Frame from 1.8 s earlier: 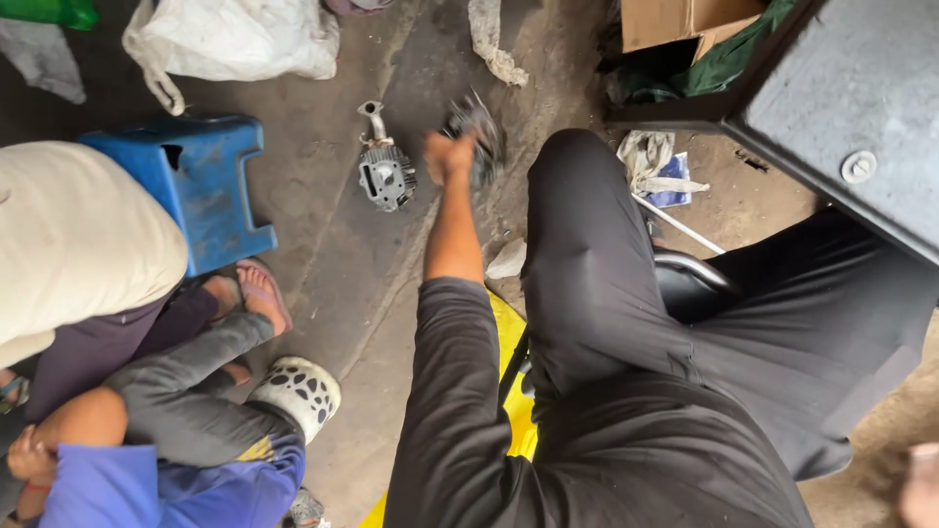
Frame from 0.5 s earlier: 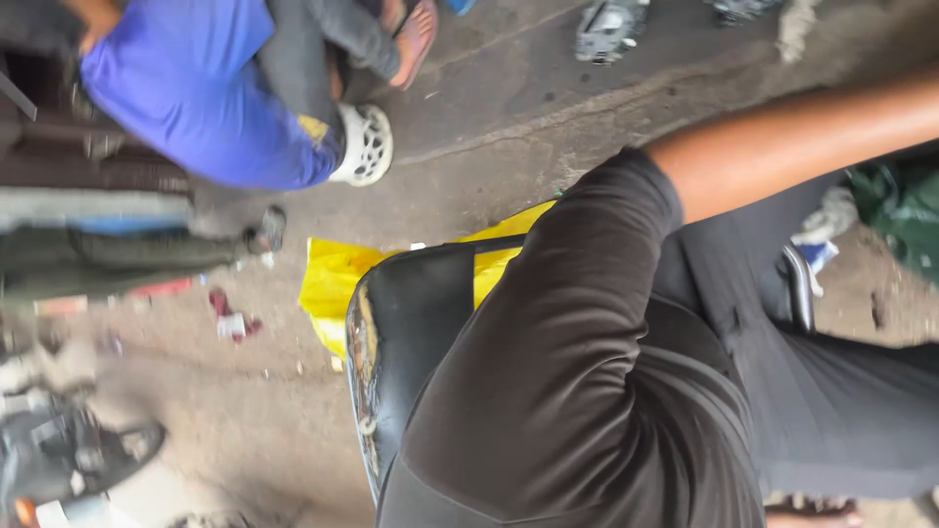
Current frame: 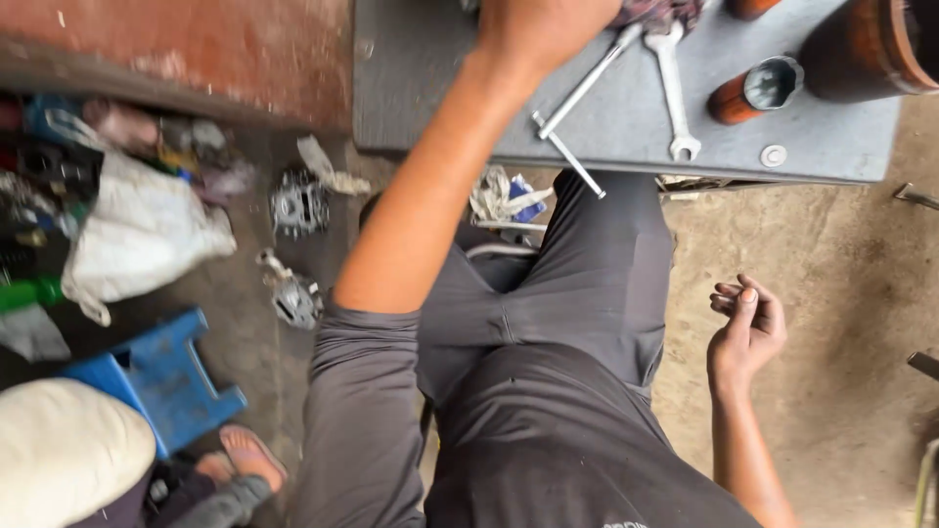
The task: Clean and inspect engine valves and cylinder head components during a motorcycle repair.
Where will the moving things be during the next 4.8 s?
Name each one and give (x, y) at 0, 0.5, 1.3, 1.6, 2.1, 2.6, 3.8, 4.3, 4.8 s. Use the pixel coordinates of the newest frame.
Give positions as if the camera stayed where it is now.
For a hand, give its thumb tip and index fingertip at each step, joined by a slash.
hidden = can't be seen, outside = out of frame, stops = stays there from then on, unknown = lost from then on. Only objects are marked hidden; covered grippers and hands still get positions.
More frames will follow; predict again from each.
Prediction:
grey ribbed cleaning rag: hidden outside (674, 124) (611, 120) (694, 207) (701, 219) hidden hidden hidden
silver cylinder head with polished face: hidden hidden hidden hidden hidden hidden (465, 103) (498, 58) (478, 77)
right hand: (753, 291)/(746, 280) (729, 283)/(722, 270) (713, 108)/(641, 87) (659, 138)/(618, 129) (723, 221)/(688, 213) (730, 242)/(704, 224) unknown

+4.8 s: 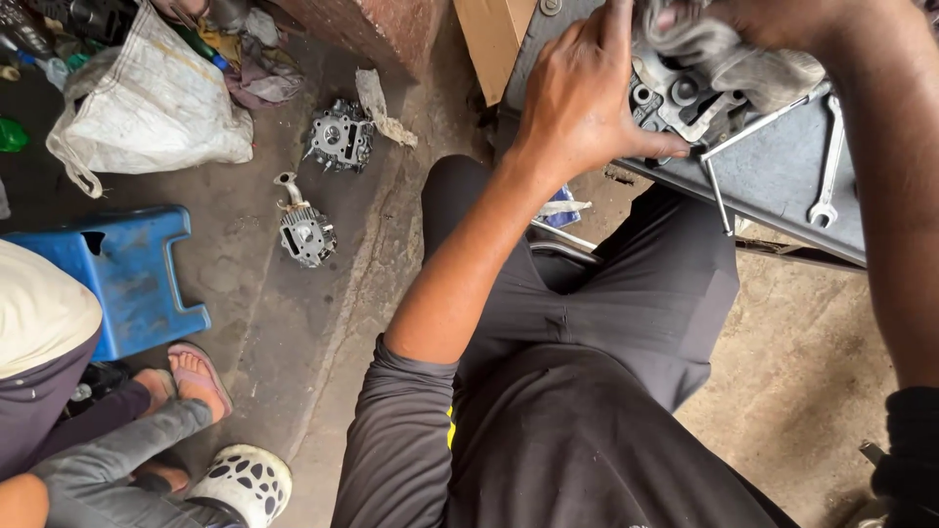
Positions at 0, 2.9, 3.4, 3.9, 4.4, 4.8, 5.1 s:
grey ribbed cleaning rag: hidden (747, 96) (708, 89) (887, 127) (819, 199) (770, 216) (755, 214)
silver cylinder head with polished face: (672, 81) (672, 72) (655, 67) (724, 72) (737, 82) stops
steel engine valve: hidden hidden hidden hidden (792, 85) (784, 196) (780, 208)
left hand: (682, 145)/outside (675, 151)/outside (668, 156)/outside (705, 107)/(677, 71) (817, 101)/(780, 70) (751, 179)/(741, 163) (725, 214)/(720, 211)

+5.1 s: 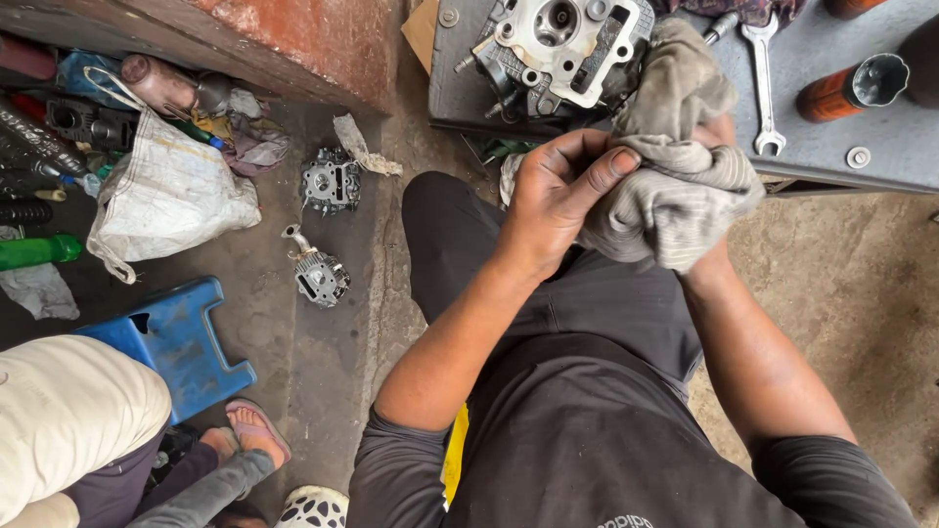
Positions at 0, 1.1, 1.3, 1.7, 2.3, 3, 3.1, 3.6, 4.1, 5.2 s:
grey ribbed cleaning rag: (675, 154) (710, 147) (726, 153) (663, 173) (667, 178) (638, 254) (640, 253) (641, 232) (745, 204) (703, 170)
steel engine valve: (654, 145) (643, 192) (668, 204) (676, 187) (727, 241) (689, 173) (683, 177) (646, 202) (604, 60) hidden
left hand: (623, 164)/(627, 162) (626, 225)/(591, 184) (661, 250)/(630, 217) (615, 220)/(606, 180) (660, 232)/(669, 224) (681, 189)/(708, 150) (684, 194)/(706, 173) (646, 217)/(634, 207) (577, 8)/(591, 35) (690, 135)/(684, 116)
right hand: (629, 177)/(650, 134) (686, 213)/(703, 144) (776, 199)/(708, 126) (678, 180)/(669, 117) (646, 206)/(663, 167) (636, 198)/(623, 179) (644, 207)/(630, 175) (623, 225)/(629, 201) (664, 205)/(657, 155) (713, 145)/(662, 105)

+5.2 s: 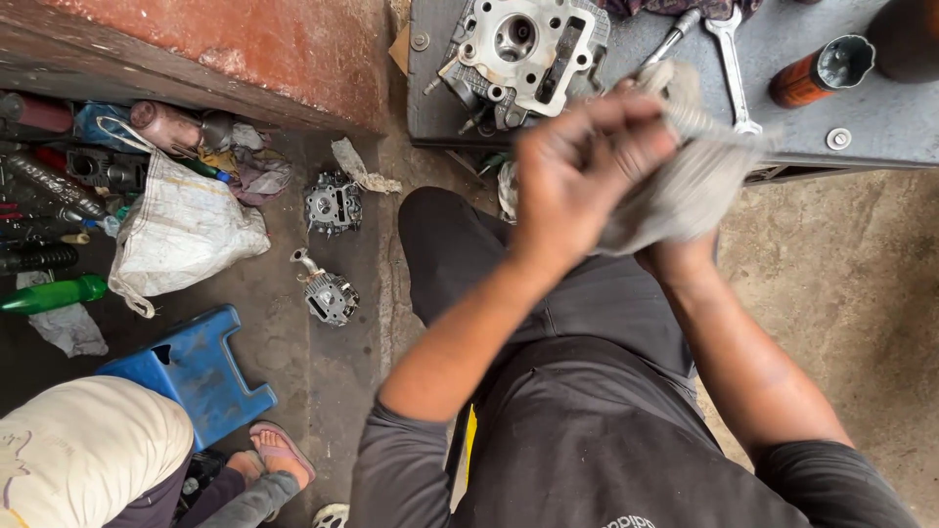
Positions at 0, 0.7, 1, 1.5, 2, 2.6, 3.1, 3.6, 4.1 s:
grey ribbed cleaning rag: (678, 169) (686, 173) (703, 163) (730, 155) (684, 155) (687, 185) (652, 187) (684, 215) (691, 182)
steel engine valve: hidden hidden hidden (540, 213) (520, 220) (496, 228) (505, 218) (526, 232) (548, 246)
dark-stemmed engine valve: hidden (705, 166) (655, 205) (658, 189) (666, 198) (590, 171) (610, 180) (605, 199) (621, 212)
left hand: (653, 138)/(648, 119) (644, 196)/(643, 205) (666, 223)/(628, 192) (613, 217)/(589, 199) (651, 245)/(613, 224) (570, 216)/(535, 203) (573, 221)/(553, 203) (602, 237)/(607, 235) (609, 252)/(566, 225)
right hand: (683, 144)/(633, 106) (636, 190)/(688, 143) (702, 170)/(698, 140) (779, 109)/(728, 97) (730, 114)/(684, 126) (669, 182)/(632, 174) (649, 202)/(607, 188) (665, 202)/(619, 167) (740, 178)/(678, 149)

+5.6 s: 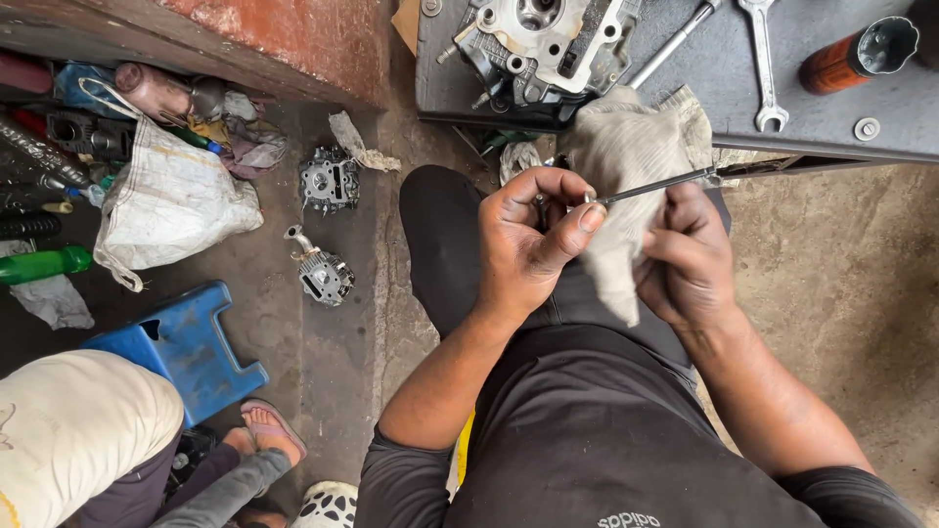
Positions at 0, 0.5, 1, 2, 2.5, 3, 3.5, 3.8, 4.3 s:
grey ribbed cleaning rag: (631, 169) (643, 185) (649, 187) (690, 205) (674, 210) (672, 189) (659, 213) (663, 218) (672, 241)
dark-stemmed engine valve: (653, 186) (665, 186) (684, 182) (653, 170) (624, 199) (612, 188) (623, 190) (650, 208) (643, 224)
left hand: (598, 212)/(586, 200) (614, 225)/(606, 217) (627, 239)/(585, 196) (626, 198)/(626, 163) (637, 211)/(641, 202) (609, 186)/(578, 185) (615, 181)/(608, 172) (615, 203)/(629, 194) (621, 221)/(613, 210)
right hand: (652, 222)/(636, 174) (627, 235)/(636, 194) (619, 226)/(626, 190) (727, 200)/(684, 168) (676, 197)/(648, 190) (707, 183)/(654, 156) (686, 192)/(660, 190) (698, 195)/(671, 199) (716, 212)/(687, 224)

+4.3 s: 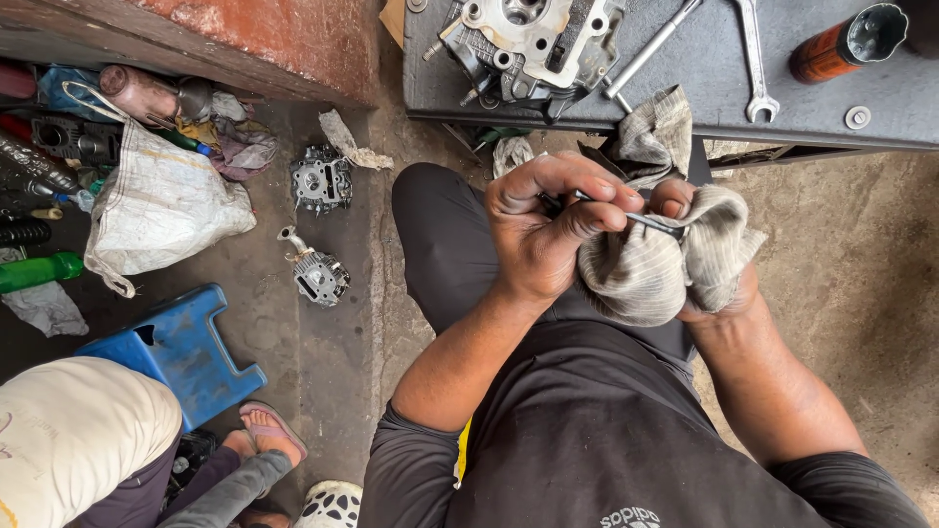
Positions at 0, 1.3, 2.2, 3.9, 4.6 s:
grey ribbed cleaning rag: (668, 235) (705, 233) (560, 89) hidden (597, 96)
dark-stemmed engine valve: (638, 219) hidden (576, 210) (588, 194) (573, 221)
left hand: (615, 217)/(606, 206) (601, 242)/(598, 221) (593, 195)/(578, 196) (597, 178)/(579, 179) (570, 168)/(560, 162)
right hand: (712, 204)/(683, 217) (810, 255)/(737, 217) (518, 123)/(547, 4) unknown

